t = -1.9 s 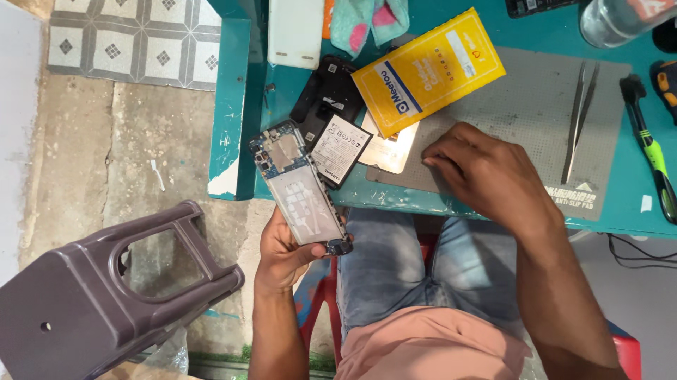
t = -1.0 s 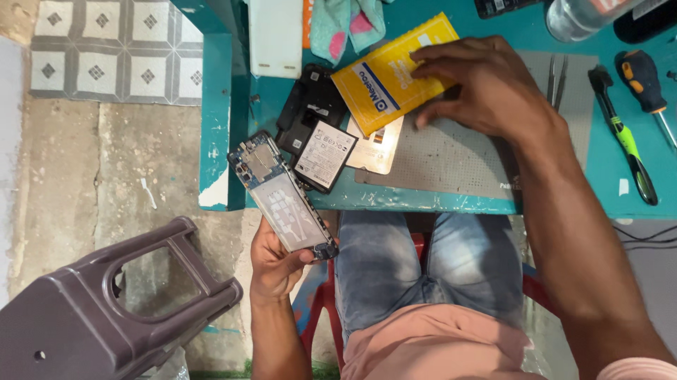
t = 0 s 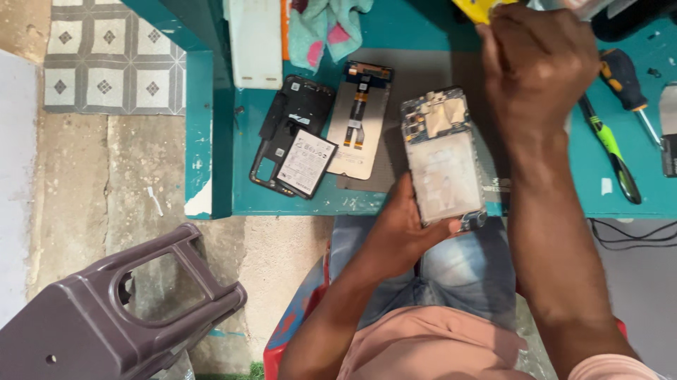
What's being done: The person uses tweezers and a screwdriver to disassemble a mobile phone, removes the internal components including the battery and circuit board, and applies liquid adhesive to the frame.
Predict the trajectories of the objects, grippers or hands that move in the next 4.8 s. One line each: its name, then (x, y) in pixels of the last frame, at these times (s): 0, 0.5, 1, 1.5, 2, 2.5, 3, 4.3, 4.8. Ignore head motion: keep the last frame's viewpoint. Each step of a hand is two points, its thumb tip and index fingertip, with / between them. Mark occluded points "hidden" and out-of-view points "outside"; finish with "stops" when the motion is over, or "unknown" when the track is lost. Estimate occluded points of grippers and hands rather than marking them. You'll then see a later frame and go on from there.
opened phone frame with circuit board: (443, 161) (418, 167) (457, 158) (454, 148) (442, 147) (449, 146) (449, 140) (442, 147) (444, 143)
yellow Meetoo packet: (481, 7) (464, 11) (476, 48) stops
phone battery with white label: (306, 163) (306, 163) (306, 163) (306, 163) (288, 163) (284, 158) (186, 141) (250, 126) (250, 126)
left hand: (454, 224)/(440, 172) (437, 226)/(418, 173) (477, 219)/(459, 166) (427, 205)/(411, 168) (306, 185)/(270, 166) (293, 181)/(256, 155) (211, 160)/(165, 145) (320, 175)/(315, 163) (372, 170)/(377, 159)
right hand: (501, 39)/(502, 25) (477, 53)/(469, 45) (504, 164)/(498, 152) (489, 164)/(489, 155) (475, 161)/(478, 148) (479, 162)/(481, 146) (481, 161)/(479, 146) (473, 165)/(477, 147) (474, 162)/(479, 144)

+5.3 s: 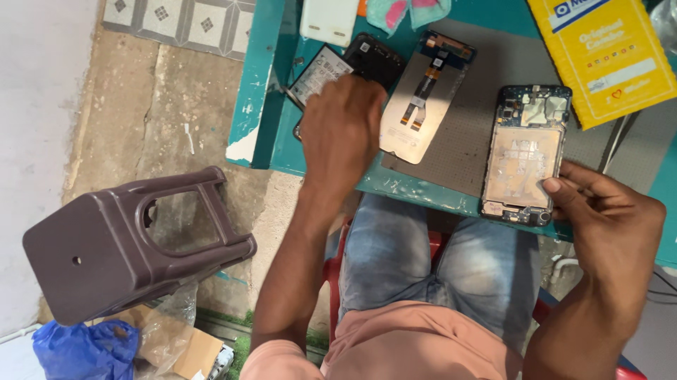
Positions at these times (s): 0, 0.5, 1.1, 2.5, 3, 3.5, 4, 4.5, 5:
opened phone frame with circuit board: (526, 156) (531, 159) (530, 156) (624, 134) stops
black and orange screwdriver: hidden hidden hidden outside outside (654, 248) (606, 142) (625, 144) (627, 156)
left hand: (381, 100)/(381, 95) (337, 90)/(334, 82) (333, 158)/(336, 147) (475, 245)/(478, 236) (481, 228)/(489, 218) (492, 218)/(500, 206) (496, 182)/(497, 171) (490, 163)/(493, 150) (473, 201)/(485, 196)
right hand: (548, 184)/(560, 167) (551, 186)/(564, 170) (549, 182)/(563, 167) (640, 168)/(665, 164) outside (631, 241)/outside (585, 148)/(613, 130) (611, 145)/(633, 137) (609, 157)/(635, 148)

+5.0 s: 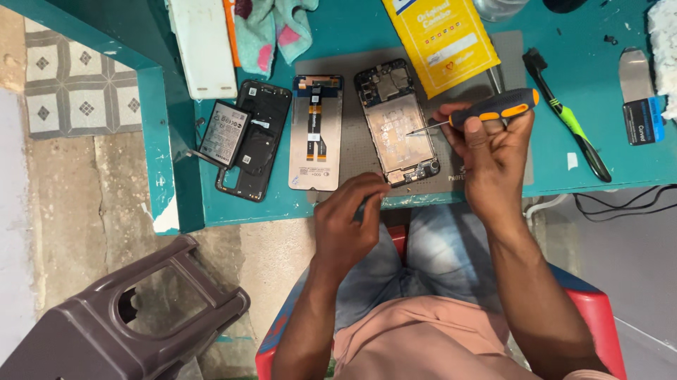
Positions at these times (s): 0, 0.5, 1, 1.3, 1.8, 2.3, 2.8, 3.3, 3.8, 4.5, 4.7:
black and orange screwdriver: (481, 113) (483, 112) (502, 115) (509, 130) (497, 155) (487, 154) (468, 155) (461, 143) (460, 141) (458, 144) (459, 147)
left hand: (380, 193)/(386, 187) (390, 196)/(397, 191) (389, 168)/(384, 156) (409, 157)/(391, 130) (408, 159)/(386, 119) (407, 160)/(381, 119) (408, 160)/(389, 120) (388, 166)/(400, 123) (387, 165)/(395, 120) (391, 166)/(399, 127) (390, 169)/(400, 129)
right hand: (471, 117)/(489, 102) (470, 117)/(490, 105) (485, 122)/(515, 100) (480, 142)/(579, 116) (465, 159)/(567, 152) (454, 163)/(548, 150) (439, 162)/(516, 140) (441, 153)/(501, 119) (445, 148)/(502, 117) (442, 152)/(499, 120) (444, 154)/(501, 125)

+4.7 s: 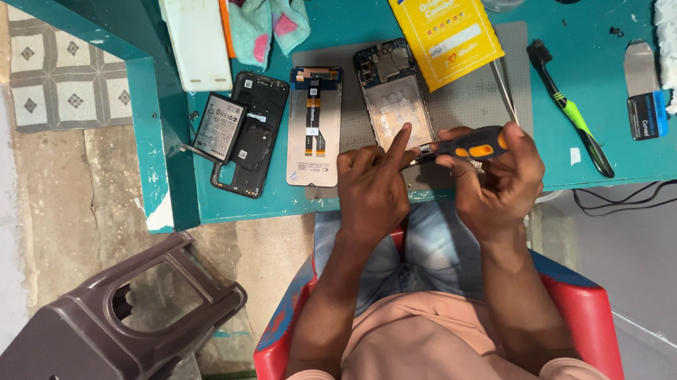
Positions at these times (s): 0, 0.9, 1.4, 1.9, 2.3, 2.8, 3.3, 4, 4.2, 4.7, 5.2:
black and orange screwdriver: (465, 146) (473, 149) (468, 150) (458, 149) (460, 144) (449, 148) (438, 144) (438, 148) (432, 161) (431, 155) (434, 145)
left hand: (392, 165)/(404, 125) (401, 163)/(417, 129) (397, 167)/(409, 127) (377, 161)/(382, 123) (366, 161)/(369, 125) (367, 161)/(372, 126) (371, 162)/(381, 129) (381, 162)/(393, 129) stops
right hand: (448, 152)/(511, 123) (456, 155)/(518, 129) (452, 155)/(508, 127) (440, 155)/(487, 126) (431, 164)/(484, 119) (442, 168)/(463, 127) (437, 163)/(448, 118) (430, 172)/(448, 125) (427, 174)/(443, 137) (416, 173)/(438, 130) (429, 172)/(444, 125)

